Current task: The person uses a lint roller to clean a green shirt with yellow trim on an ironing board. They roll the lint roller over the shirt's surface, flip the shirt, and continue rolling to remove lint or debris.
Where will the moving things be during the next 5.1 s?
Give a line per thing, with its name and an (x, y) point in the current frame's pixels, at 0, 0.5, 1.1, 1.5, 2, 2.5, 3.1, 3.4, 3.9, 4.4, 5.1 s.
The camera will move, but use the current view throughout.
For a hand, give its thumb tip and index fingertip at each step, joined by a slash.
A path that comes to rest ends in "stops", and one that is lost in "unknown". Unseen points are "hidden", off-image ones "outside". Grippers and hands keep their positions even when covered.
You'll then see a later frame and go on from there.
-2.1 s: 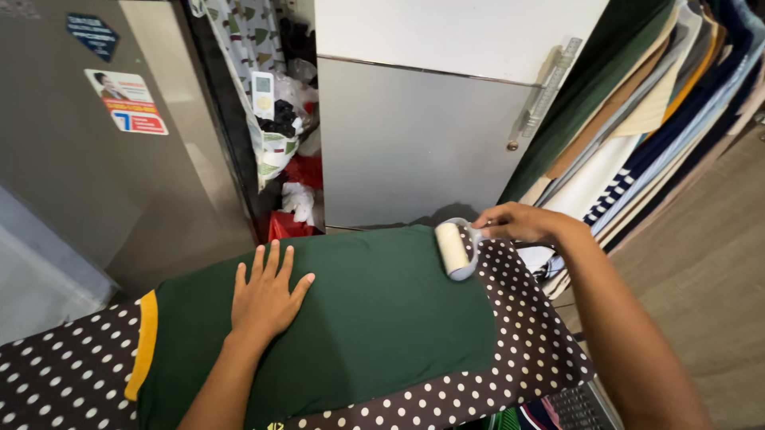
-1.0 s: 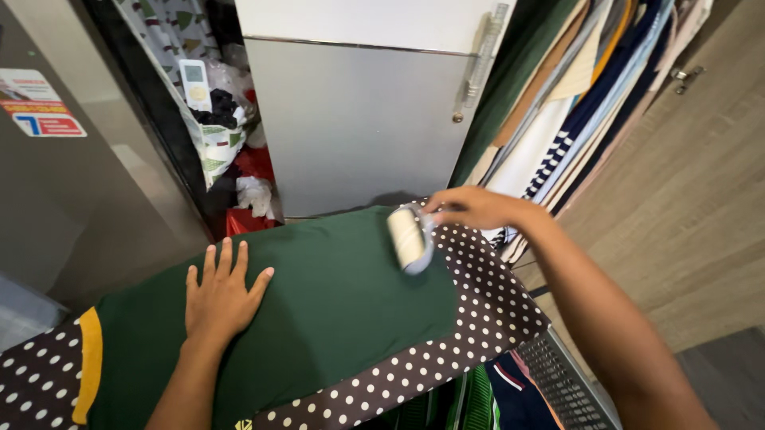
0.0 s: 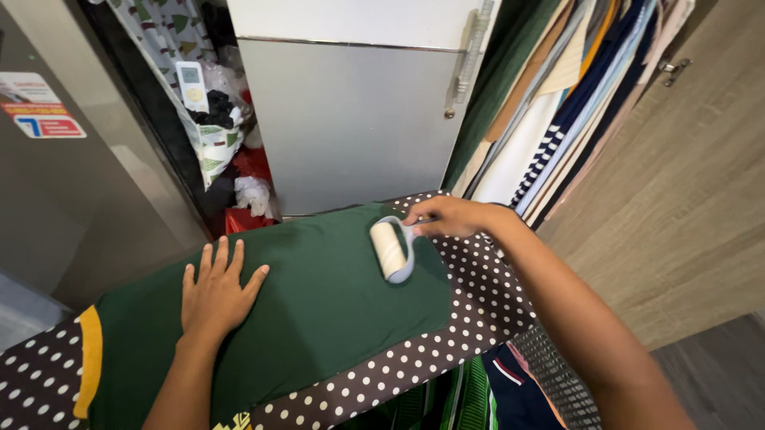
lint roller with grey handle: (394, 247) (425, 239) (356, 259) (301, 273) (155, 326) (156, 330) (143, 339) (145, 339) (124, 348) stops
left hand: (265, 270)/(237, 241) (268, 269)/(240, 240) (245, 276)/(224, 250) (162, 303)/(135, 282) (93, 310)/(90, 316) (97, 317)/(93, 347) (89, 326)/(87, 348) (92, 328)/(85, 358) (92, 327)/(81, 348) stops
right hand: (414, 234)/(404, 226) (441, 225)/(430, 219) (378, 244)/(369, 242) (323, 258)/(315, 252) (182, 306)/(177, 294) (182, 312)/(176, 300) (175, 320)/(165, 306) (176, 322)/(164, 308) (161, 332)/(154, 316) stops

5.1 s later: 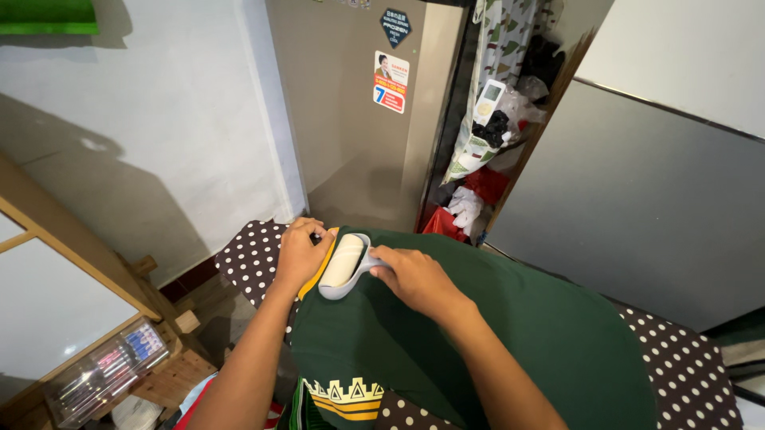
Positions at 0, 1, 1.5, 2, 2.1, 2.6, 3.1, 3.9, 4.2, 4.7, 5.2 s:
lint roller with grey handle: (349, 265) (373, 298) (327, 297) (324, 296) (344, 303) (334, 301) (304, 315) (380, 300) (374, 288) (380, 291) (357, 277)
left hand: (333, 232)/(324, 237) (324, 266)/(307, 272) (310, 247)/(307, 257) (297, 238)/(308, 254) (300, 238)/(308, 253) (316, 254)/(301, 267) (313, 247)/(305, 263) (324, 266)/(308, 267) (322, 264)/(307, 267) (321, 263)/(312, 264) (318, 259)/(311, 261)
right hand: (376, 272)/(375, 256) (396, 293)/(394, 278) (349, 303)/(352, 286) (346, 304)/(346, 289) (367, 306)/(366, 291) (358, 302)/(357, 284) (326, 321)/(322, 303) (406, 290)/(404, 278) (396, 284)/(396, 272) (403, 288)/(401, 273) (380, 283)/(381, 266)

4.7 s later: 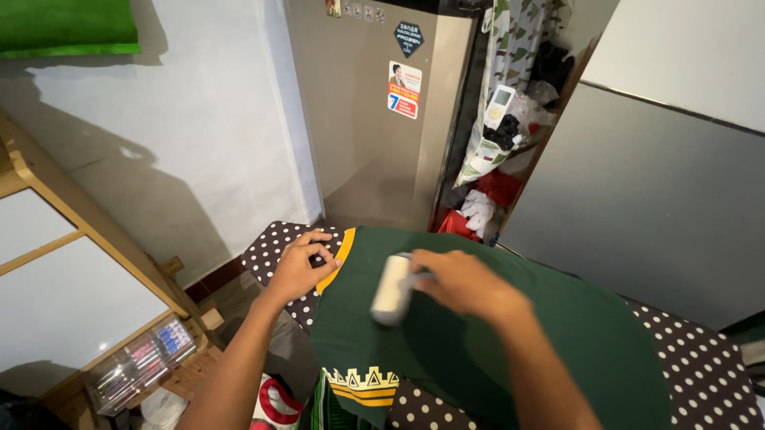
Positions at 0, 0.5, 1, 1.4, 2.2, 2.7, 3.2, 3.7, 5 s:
lint roller with grey handle: (394, 288) (372, 275) (459, 293) (392, 270) (412, 250) (437, 259) (363, 234) (363, 233) (556, 289)
left hand: (337, 263)/(329, 264) (334, 260)/(328, 261) (336, 260)/(329, 261) (367, 225)/(355, 212) (366, 222)/(357, 230) (359, 227)/(358, 218) (345, 219)/(351, 217) (352, 222)/(348, 213) (362, 227)/(362, 221)
right hand: (416, 284)/(414, 270) (394, 280)/(395, 264) (481, 288)/(480, 272) (412, 274)/(416, 260) (431, 255)/(435, 244) (458, 259)/(461, 247) (382, 235)/(383, 222) (383, 239)/(384, 224) (578, 286)/(572, 274)

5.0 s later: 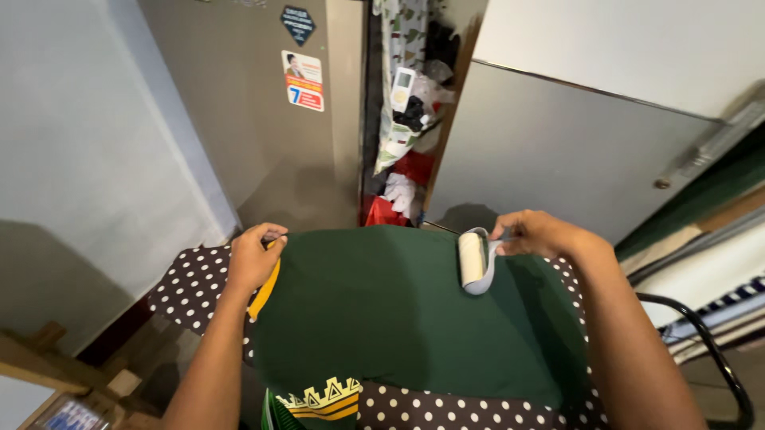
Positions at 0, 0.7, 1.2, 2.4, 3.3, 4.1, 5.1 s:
lint roller with grey handle: (478, 258) (442, 251) (531, 262) (546, 265) (512, 253) (329, 228) (316, 232)
left hand: (284, 237)/(282, 230) (279, 237)/(290, 231) (286, 232)/(292, 227) (452, 257)/(439, 225) (318, 226)/(296, 239) (288, 232)/(275, 237) (274, 220)/(265, 242)
right hand: (495, 251)/(488, 241) (465, 242)/(457, 236) (549, 251)/(541, 246) (572, 258)/(564, 251) (535, 245)/(527, 240) (350, 221)/(348, 213) (339, 225)/(334, 214)

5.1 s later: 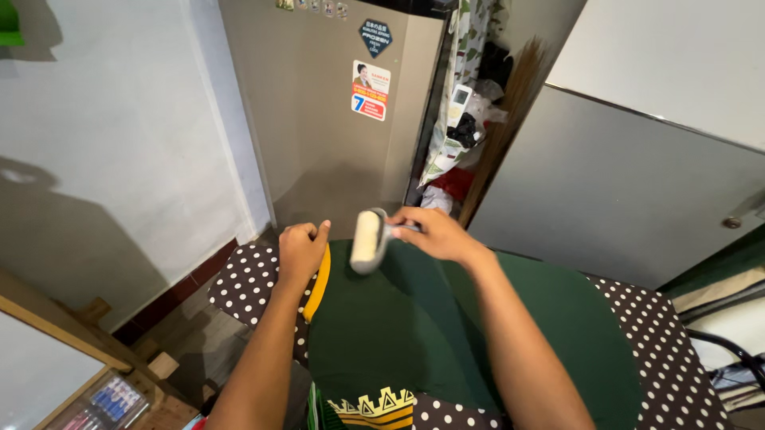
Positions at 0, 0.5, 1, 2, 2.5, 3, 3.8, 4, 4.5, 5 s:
lint roller with grey handle: (372, 239) (340, 264) (339, 264) (347, 310) (383, 275) (358, 264) (601, 308) (638, 318) (587, 292) (537, 270)
left hand: (329, 222)/(317, 242) (326, 219)/(320, 240) (320, 213)/(323, 238) (292, 210)/(313, 232) (296, 209)/(314, 233) (319, 217)/(323, 231) (362, 253)/(358, 237) (360, 249)/(356, 234) (463, 278)/(453, 242) (407, 272)/(390, 236)
right hand: (396, 234)/(390, 222) (360, 259)/(360, 245) (363, 262)/(362, 246) (367, 302)/(365, 287) (404, 267)/(402, 255) (378, 262)/(377, 246) (633, 308)/(621, 297) (676, 325)/(663, 310) (617, 291)/(610, 277) (565, 267)/(554, 253)

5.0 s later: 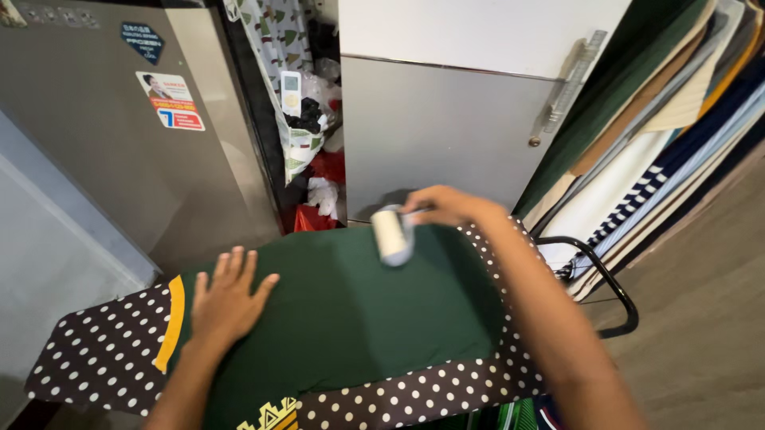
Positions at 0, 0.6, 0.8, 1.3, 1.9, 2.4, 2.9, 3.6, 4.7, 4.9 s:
lint roller with grey handle: (393, 233) (360, 237) (294, 243) (218, 253) (225, 270) (411, 233) (504, 237) (521, 244) stops
green shirt with yellow trim: (335, 311) (335, 311) (335, 311) (335, 311) (335, 311) (335, 311) (335, 311) (335, 311) (342, 338) (346, 346)
left hand: (274, 279)/(249, 249) (194, 286)/(191, 270) (186, 289)/(184, 273) (181, 292)/(174, 287) (177, 290)/(173, 289) (187, 288)/(172, 285) (189, 281)/(175, 279) (305, 376)/(303, 346) outside/(287, 423) outside
right hand: (413, 223)/(403, 213) (376, 226)/(372, 216) (313, 232)/(312, 221) (243, 239)/(240, 229) (245, 255)/(240, 242) (430, 221)/(423, 212) (527, 235)/(526, 223) (515, 249)/(533, 240) (502, 391)/(502, 377) (493, 404)/(498, 379)

